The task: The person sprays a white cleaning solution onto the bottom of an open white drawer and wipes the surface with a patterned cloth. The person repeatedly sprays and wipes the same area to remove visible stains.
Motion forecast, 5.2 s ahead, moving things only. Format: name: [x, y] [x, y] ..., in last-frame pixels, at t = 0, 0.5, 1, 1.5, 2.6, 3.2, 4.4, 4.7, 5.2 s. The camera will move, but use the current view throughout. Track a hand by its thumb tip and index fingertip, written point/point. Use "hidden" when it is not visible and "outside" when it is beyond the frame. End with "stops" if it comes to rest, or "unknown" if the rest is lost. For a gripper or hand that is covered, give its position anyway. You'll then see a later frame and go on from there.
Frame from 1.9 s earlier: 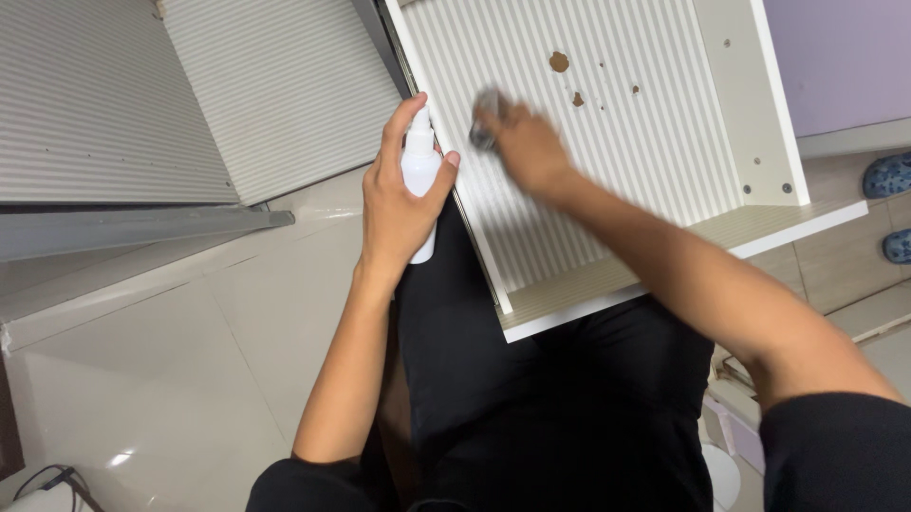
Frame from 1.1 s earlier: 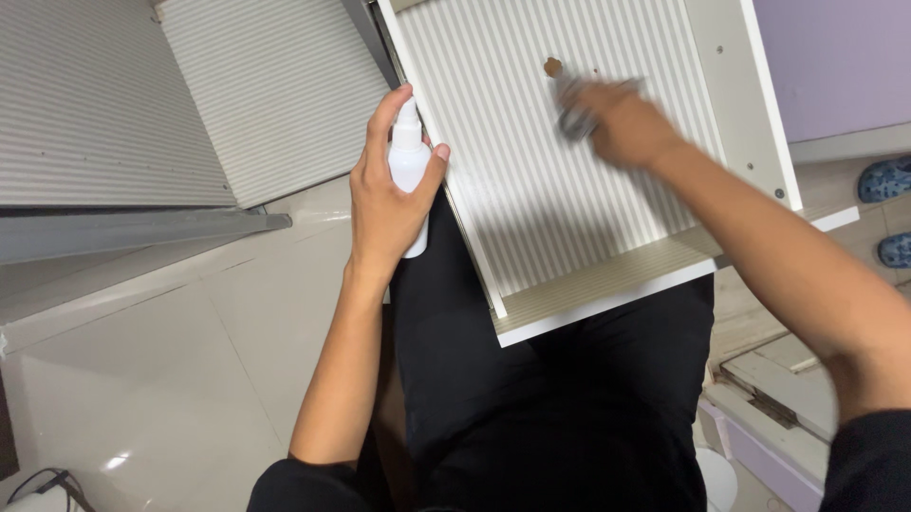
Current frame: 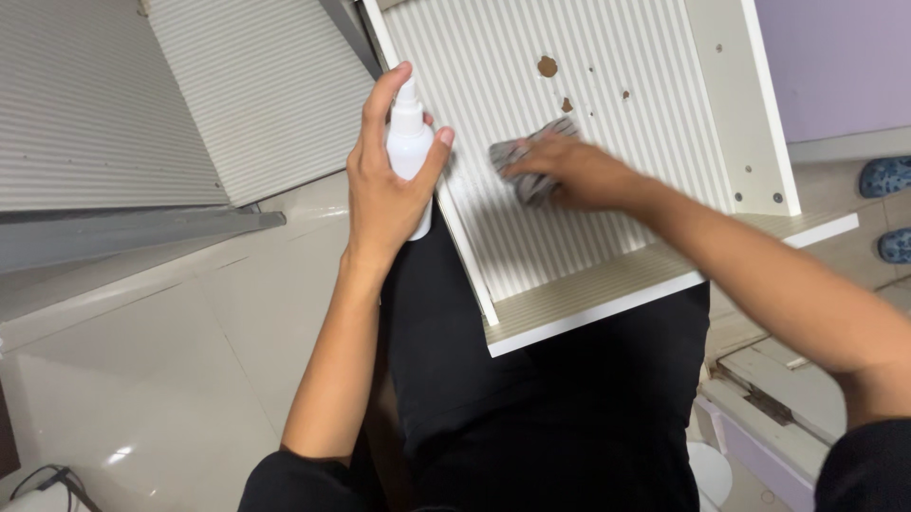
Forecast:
white spray bottle: [410, 156] [411, 145] [410, 139] [417, 153] [422, 179] [404, 184] [349, 199] [364, 209] [412, 232]
gray patterned cloth: [531, 161] [501, 90] [594, 41] [577, 84] [689, 177] [506, 249] [423, 63] [456, 188] [526, 291]
left hand: [448, 135]/[403, 69] [448, 126]/[398, 61] [449, 116]/[393, 56] [458, 128]/[410, 58] [463, 156]/[421, 90] [445, 162]/[401, 98] [381, 170]/[320, 114] [404, 180]/[340, 122] [454, 203]/[399, 148]
right hand: [555, 192]/[508, 172] [484, 136]/[480, 78] [561, 61]/outside [578, 120]/[564, 68] [689, 192]/[694, 168] [493, 251]/[499, 250] [422, 75]/[436, 36] [455, 214]/[465, 172] [537, 325]/[512, 278]

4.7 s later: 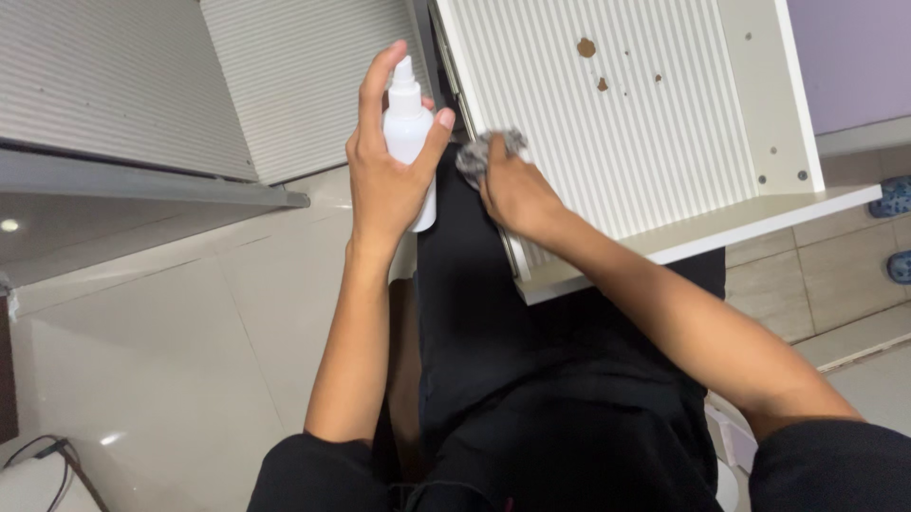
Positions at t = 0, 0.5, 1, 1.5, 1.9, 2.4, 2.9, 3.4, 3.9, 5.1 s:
white spray bottle: [408, 142] [454, 165] [495, 181] [510, 190] [503, 189] [505, 163] [494, 164] [502, 151] [593, 105] [574, 28]
gray patterned cloth: [487, 156] [551, 254] [783, 201] [614, 246] [776, 182] [547, 244] [701, 213] [655, 246] [789, 99] [639, 67]
left hand: [449, 118]/[398, 49] [497, 142]/[454, 75] [540, 166]/[513, 88] [555, 179]/[534, 101] [548, 175]/[529, 101] [550, 157]/[530, 84] [538, 157]/[518, 82] [544, 146]/[525, 70] [632, 109]/[627, 39] [603, 25]/outside
right hand: [484, 181]/[497, 142] [559, 287]/[538, 240] [762, 227]/[790, 197] [600, 262]/[624, 246] [774, 185]/[804, 176] [558, 268]/[568, 257] [690, 237]/[719, 232] [634, 264]/[637, 244] [786, 119]/[816, 61] [637, 110]/[613, 65]

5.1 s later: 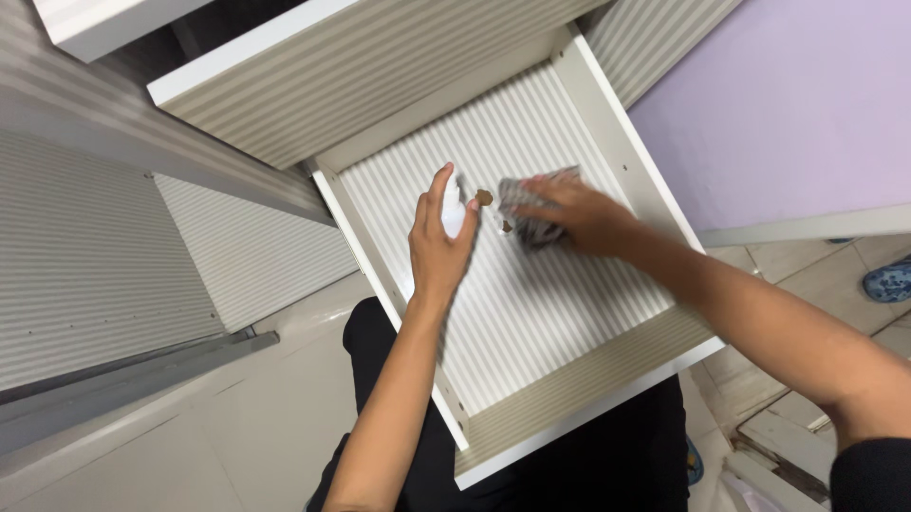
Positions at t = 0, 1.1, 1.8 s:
white spray bottle: [453, 213] [442, 211] [477, 224]
gray patterned cloth: [535, 205] [474, 169] [559, 163]
left hand: [477, 205]/[446, 164] [465, 200]/[430, 163] [497, 221]/[480, 182]
right hand: [547, 238]/[511, 211] [491, 201]/[458, 168] [581, 197]/[554, 157]

